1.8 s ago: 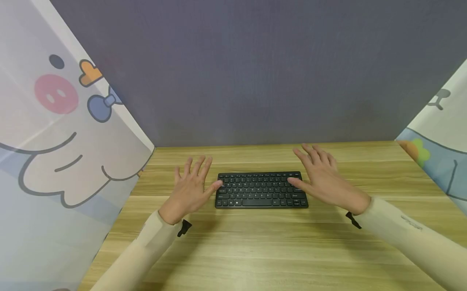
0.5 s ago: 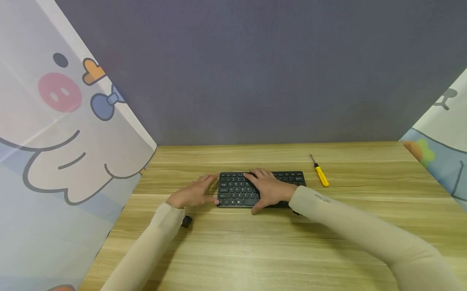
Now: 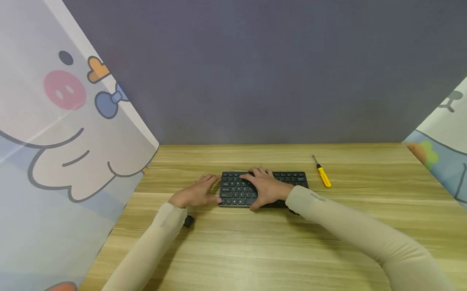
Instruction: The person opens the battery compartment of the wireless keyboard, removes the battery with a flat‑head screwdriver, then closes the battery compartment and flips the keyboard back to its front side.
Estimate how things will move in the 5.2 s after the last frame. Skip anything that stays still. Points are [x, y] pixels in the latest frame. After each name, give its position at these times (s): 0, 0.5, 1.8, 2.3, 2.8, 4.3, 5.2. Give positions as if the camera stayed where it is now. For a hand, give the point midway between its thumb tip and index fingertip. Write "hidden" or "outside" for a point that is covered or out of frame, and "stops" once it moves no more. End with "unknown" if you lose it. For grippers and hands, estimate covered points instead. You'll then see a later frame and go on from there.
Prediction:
black wireless keyboard: [264, 190] [264, 184] [242, 167] [244, 160] [259, 159] [261, 174] [256, 185]
black battery cover: hidden hidden hidden hidden hidden [282, 143] [279, 170]
left hand: [220, 190] [217, 184] [216, 184] [217, 182] [227, 182] [232, 185] [230, 187]
right hand: [243, 195] [245, 186] [237, 161] [245, 156] [264, 150] [290, 164] [288, 186]

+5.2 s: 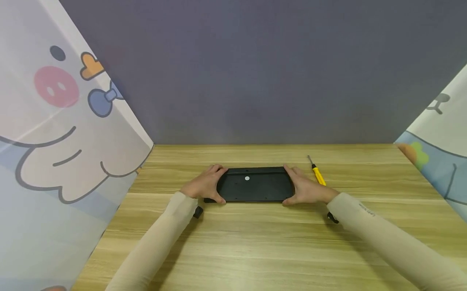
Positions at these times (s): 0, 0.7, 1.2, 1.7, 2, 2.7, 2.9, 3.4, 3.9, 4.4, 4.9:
black battery cover: [276, 170] [276, 171] [275, 170] [274, 171] [275, 171] [274, 170] [274, 170] [272, 161] stops
right hand: [284, 186] [280, 173] [277, 172] [277, 173] [278, 174] [277, 173] [277, 172] [275, 162] [274, 161] [302, 160] [319, 169]

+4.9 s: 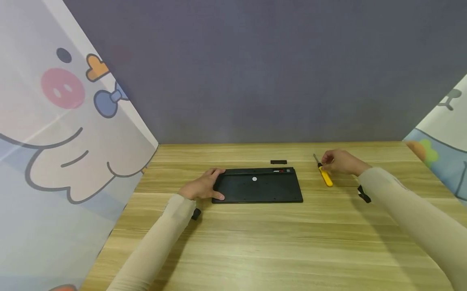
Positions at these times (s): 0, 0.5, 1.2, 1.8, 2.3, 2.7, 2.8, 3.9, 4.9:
yellow-handled screwdriver: [324, 172] [323, 172] [318, 164] [308, 152] [294, 156] [292, 156] [291, 156] [297, 154] [301, 155]
right hand: [325, 168] [327, 175] [331, 170] [317, 147] [301, 149] [297, 150] [296, 151] [306, 147] [313, 148]

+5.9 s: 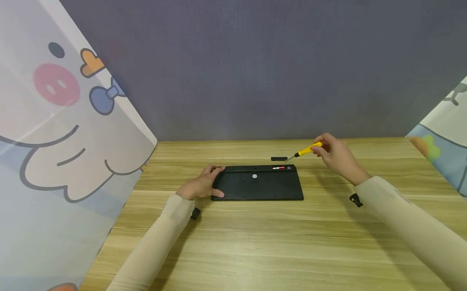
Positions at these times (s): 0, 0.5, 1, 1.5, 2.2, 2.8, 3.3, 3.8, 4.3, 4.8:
yellow-handled screwdriver: [304, 151] [321, 158] [323, 171] stops
left hand: [223, 182] [224, 182] [224, 183] [224, 183] [224, 182] [254, 181] [285, 174] stops
right hand: [317, 147] [335, 165] [328, 175] [329, 173] [297, 181] [295, 184] stops

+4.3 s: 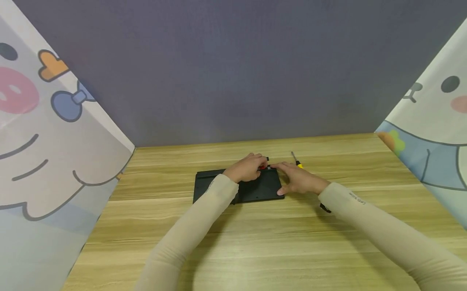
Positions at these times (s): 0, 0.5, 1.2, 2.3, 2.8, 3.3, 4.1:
red and silver battery: [262, 168] [263, 168] [261, 161] [197, 151] [197, 155] [197, 160] [197, 160]
left hand: [265, 171] [265, 170] [263, 164] [197, 155] [197, 160] [196, 156] [198, 189]

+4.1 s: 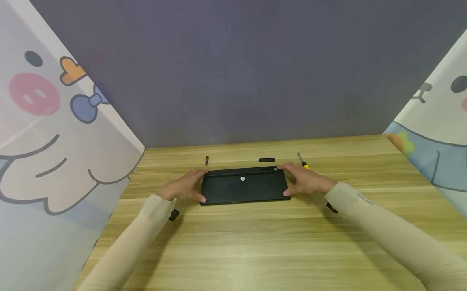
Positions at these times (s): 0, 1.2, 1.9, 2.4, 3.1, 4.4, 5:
right hand: [282, 183] [272, 158] [273, 158] [276, 165] [273, 164] [272, 171] [271, 167]

